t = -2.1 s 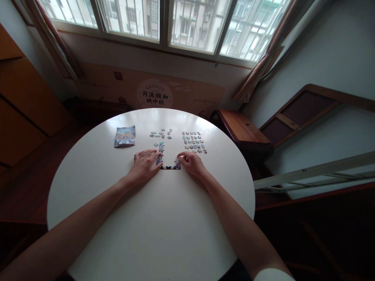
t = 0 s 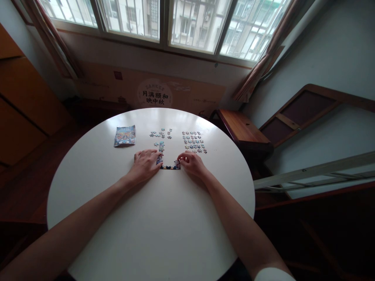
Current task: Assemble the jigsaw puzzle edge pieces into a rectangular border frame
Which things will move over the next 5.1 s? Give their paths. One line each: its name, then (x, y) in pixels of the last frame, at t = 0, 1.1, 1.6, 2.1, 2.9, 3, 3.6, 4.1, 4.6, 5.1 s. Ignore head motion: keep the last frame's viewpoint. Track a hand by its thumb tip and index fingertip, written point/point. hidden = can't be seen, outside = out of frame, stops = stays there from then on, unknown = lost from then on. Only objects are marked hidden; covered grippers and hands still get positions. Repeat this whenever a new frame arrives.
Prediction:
jigsaw edge piece: (169, 137) (169, 137) (169, 137) (171, 142) (182, 154) (182, 155) (181, 154) (181, 151) (178, 156) (177, 158)
right hand: (182, 160)/(178, 160) (183, 159)/(179, 158) (173, 148)/(169, 146) (173, 147)/(173, 151) (183, 150)/(182, 151) (190, 147)/(187, 148) (182, 152)/(183, 152) (181, 153)/(179, 151) (180, 157)/(175, 155) (179, 158)/(175, 156)

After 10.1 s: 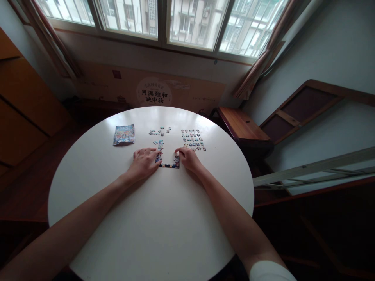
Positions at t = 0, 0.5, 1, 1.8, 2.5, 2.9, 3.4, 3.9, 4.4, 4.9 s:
right hand: (179, 152)/(174, 153) (180, 152)/(174, 153) (180, 153)/(174, 153) (180, 152)/(174, 153) (179, 153)/(174, 154) (179, 153)/(174, 154) (179, 153)/(174, 154) (180, 153)/(174, 153) (175, 141)/(170, 140) (170, 139)/(164, 134)

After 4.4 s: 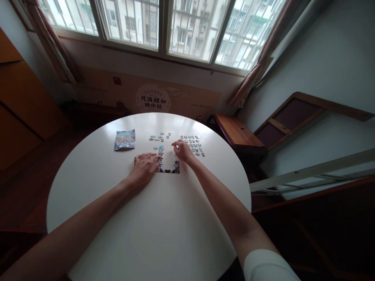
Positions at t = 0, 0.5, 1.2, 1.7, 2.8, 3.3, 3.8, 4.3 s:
jigsaw edge piece: (168, 137) (167, 139) (179, 155) (182, 158) (177, 157) (176, 158) stops
right hand: (175, 147)/(170, 146) (170, 144)/(164, 139) (180, 157)/(176, 154) (182, 159)/(180, 159) (179, 157)/(178, 158) stops

